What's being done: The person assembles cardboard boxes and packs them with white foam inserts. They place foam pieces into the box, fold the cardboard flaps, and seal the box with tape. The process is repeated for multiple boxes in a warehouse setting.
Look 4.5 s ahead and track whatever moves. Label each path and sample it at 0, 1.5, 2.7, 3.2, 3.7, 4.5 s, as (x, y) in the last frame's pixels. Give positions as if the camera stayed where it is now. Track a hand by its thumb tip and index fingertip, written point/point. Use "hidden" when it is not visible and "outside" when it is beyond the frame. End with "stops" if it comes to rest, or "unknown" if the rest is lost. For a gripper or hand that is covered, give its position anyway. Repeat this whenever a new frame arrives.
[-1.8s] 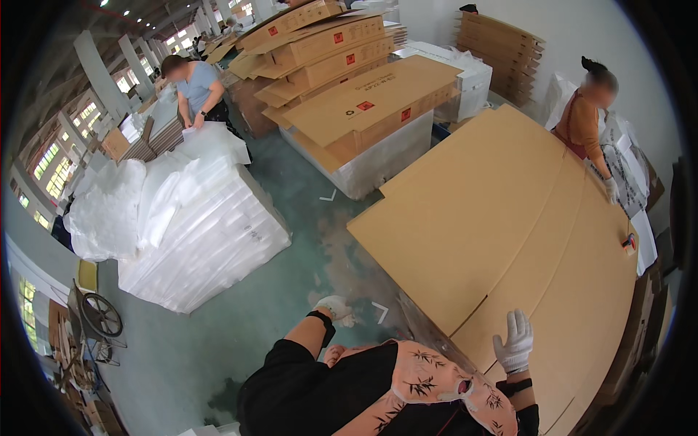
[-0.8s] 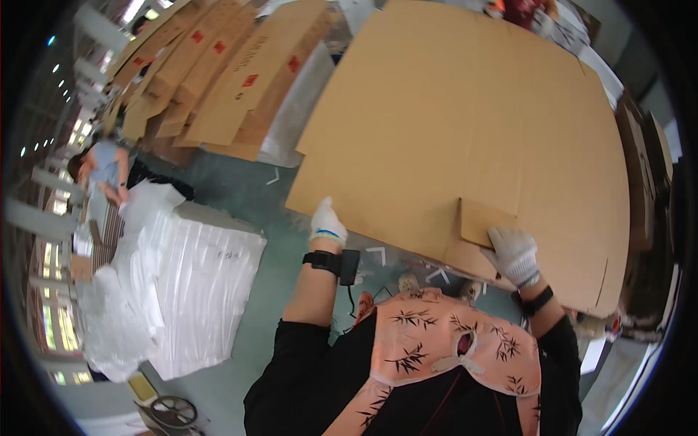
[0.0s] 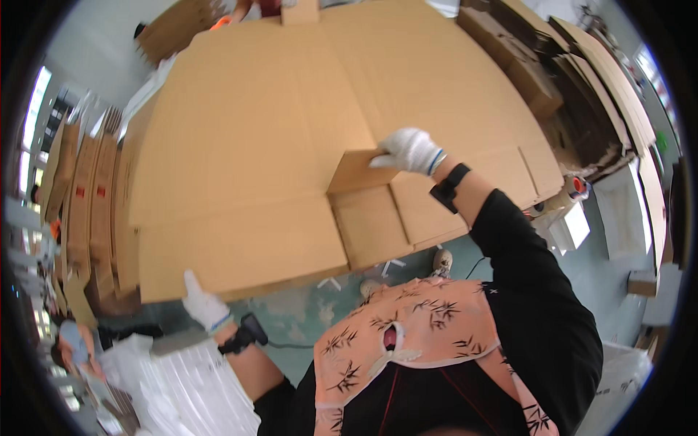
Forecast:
large printed cardboard box: (322, 136) (446, 106) (463, 90) (449, 97) (441, 108) (451, 102)
orange and blue tape dispenser: (578, 186) (578, 186) (578, 186) (578, 186) (578, 186) (565, 180)
left hand: (194, 274)/(191, 274) (358, 152)/(351, 170) (369, 150)/(359, 174) (357, 155)/(349, 179) (392, 156)/(386, 118) (398, 162)/(393, 123)
right hand: (372, 164)/(383, 155) (464, 140)/(473, 128) (539, 132)/(528, 126) (505, 151)/(502, 141) (533, 144)/(535, 136) (566, 184)/(563, 184)

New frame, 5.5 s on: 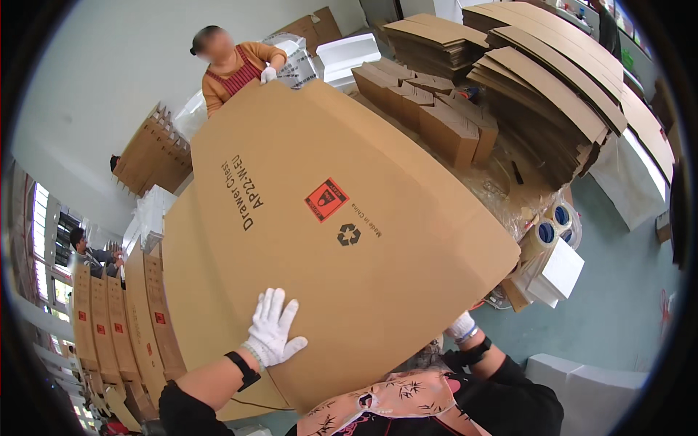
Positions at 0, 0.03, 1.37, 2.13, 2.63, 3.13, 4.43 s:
large printed cardboard box: (338, 234) (334, 236) (317, 275) (344, 273) (300, 251) (299, 220) (331, 219)
orange and blue tape dispenser: hidden hidden (290, 380) (490, 323) (518, 198) (505, 193) hidden
left hand: (300, 342)/(286, 304) (304, 341)/(292, 303) (323, 343)/(312, 307) (338, 376)/(313, 336) (297, 391)/(259, 387) (281, 385)/(256, 390) (291, 310)/(261, 293)
right hand: (429, 308)/(428, 292) (423, 305)/(423, 289) (283, 376)/(288, 368) (493, 329)/(489, 327) (521, 206)/(523, 207) (510, 196)/(517, 194) (495, 150)/(493, 143)

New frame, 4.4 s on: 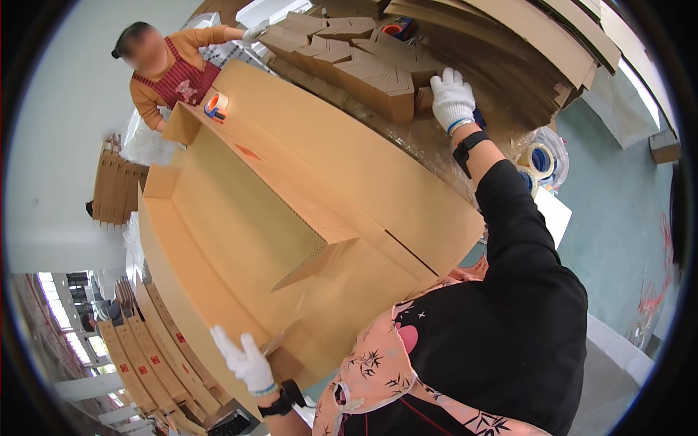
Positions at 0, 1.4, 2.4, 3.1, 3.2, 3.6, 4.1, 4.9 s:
large printed cardboard box: (256, 234) (246, 240) (215, 265) (232, 252) (228, 253) (250, 229) (248, 228) (200, 290)
short cardboard panel: (529, 33) (529, 33) (529, 33) (529, 33) (529, 33) (529, 33) (512, 11) (218, 312)
left hand: (243, 338)/(216, 329) (271, 363)/(241, 356) (260, 344)/(236, 329) (257, 345)/(233, 329) (256, 345)/(232, 330) (249, 355)/(229, 343) (242, 359)/(228, 351) (203, 362)/(210, 338)
right hand: (441, 92)/(438, 83) (337, 180)/(350, 185) (253, 337)/(270, 324) (330, 232)/(341, 222) (328, 245)/(344, 227) (391, 149)/(388, 129) (556, 68)/(569, 60) (275, 218)/(268, 204)

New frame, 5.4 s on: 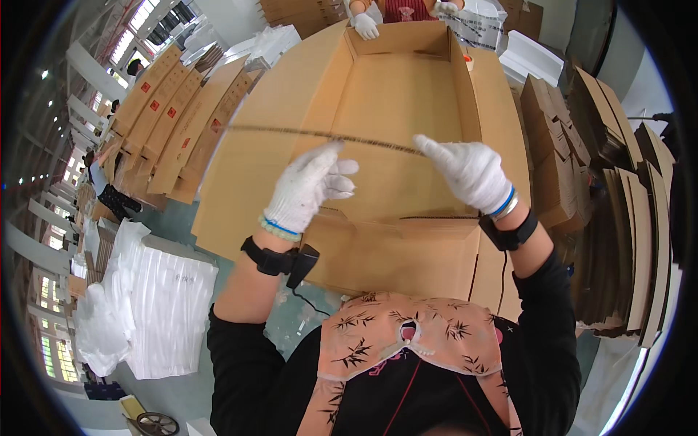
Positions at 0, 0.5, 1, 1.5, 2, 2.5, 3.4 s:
large printed cardboard box: (387, 120) (387, 120) (348, 141) (368, 160) (422, 110) (410, 132) (426, 168)
short cardboard panel: (349, 140) (372, 180) (368, 192) (386, 147) (394, 136) (369, 205) hidden
left hand: (323, 156)/(329, 148) (264, 173)/(263, 162) (284, 204)/(285, 196) (349, 185)/(353, 179) (331, 192)/(328, 188) (285, 209)/(287, 203) (301, 213)/(307, 196)
right hand: (444, 166)/(422, 144) (447, 181)/(436, 169) (448, 186)/(441, 177) (476, 175)/(473, 162) (472, 173)/(466, 158) (428, 213)/(424, 208) outside

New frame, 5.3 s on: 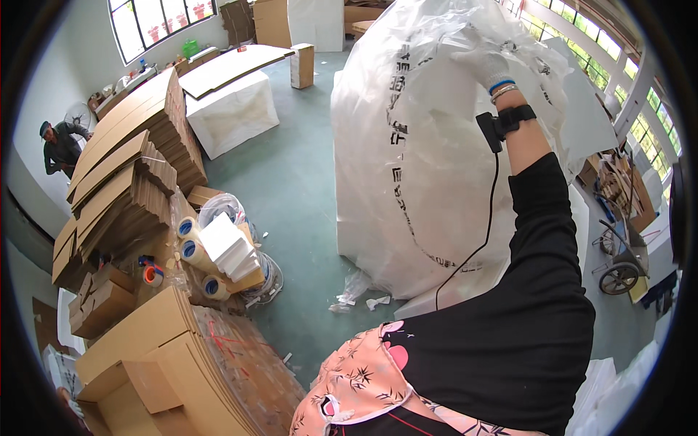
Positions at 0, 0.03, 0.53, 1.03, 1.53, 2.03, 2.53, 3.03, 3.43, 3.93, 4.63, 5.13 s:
large printed cardboard box: (136, 392) (136, 393) (144, 404) (156, 429) outside outside outside outside (160, 435) (154, 434) outside outside
white foam corner piece: hidden hidden (560, 39) (114, 211) outside outside stops
white foam corner piece: hidden hidden (575, 66) (123, 210) outside outside outside (127, 378) (121, 372) stops
flat white foam block: (220, 235) (220, 235) (220, 235) (220, 235) (220, 235) (220, 235) (220, 235) (220, 235) (220, 235) (220, 235) (232, 230) (115, 239)
right hand: (458, 54)/(463, 34) (460, 54)/(464, 33) (590, 63)/(604, 56) (143, 214)/(138, 196) outside outside outside (138, 378)/(139, 384) (129, 306)/(116, 306) (262, 219)/(275, 219) (254, 223)/(259, 228) (144, 231)/(140, 226)

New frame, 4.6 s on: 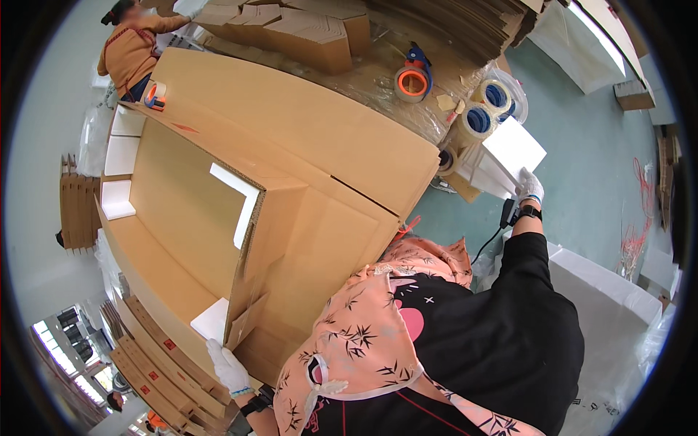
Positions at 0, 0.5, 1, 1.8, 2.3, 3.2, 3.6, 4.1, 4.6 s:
large printed cardboard box: (185, 207) (214, 216) (211, 203) (199, 196) stops
flat white foam block: (514, 149) (454, 24) (245, 256) (238, 261) stops
left hand: (224, 350)/(212, 341) (234, 334)/(220, 326) (247, 311)/(228, 304) (278, 316)/(264, 301) (329, 283)/(301, 277) (321, 279)/(294, 280) (325, 274)/(297, 275) (319, 269)/(308, 263) unknown
right hand: (527, 167)/(521, 171) (499, 74)/(497, 58) (254, 228)/(242, 225) (245, 253)/(234, 243) (409, 17)/(402, 0) outside unknown

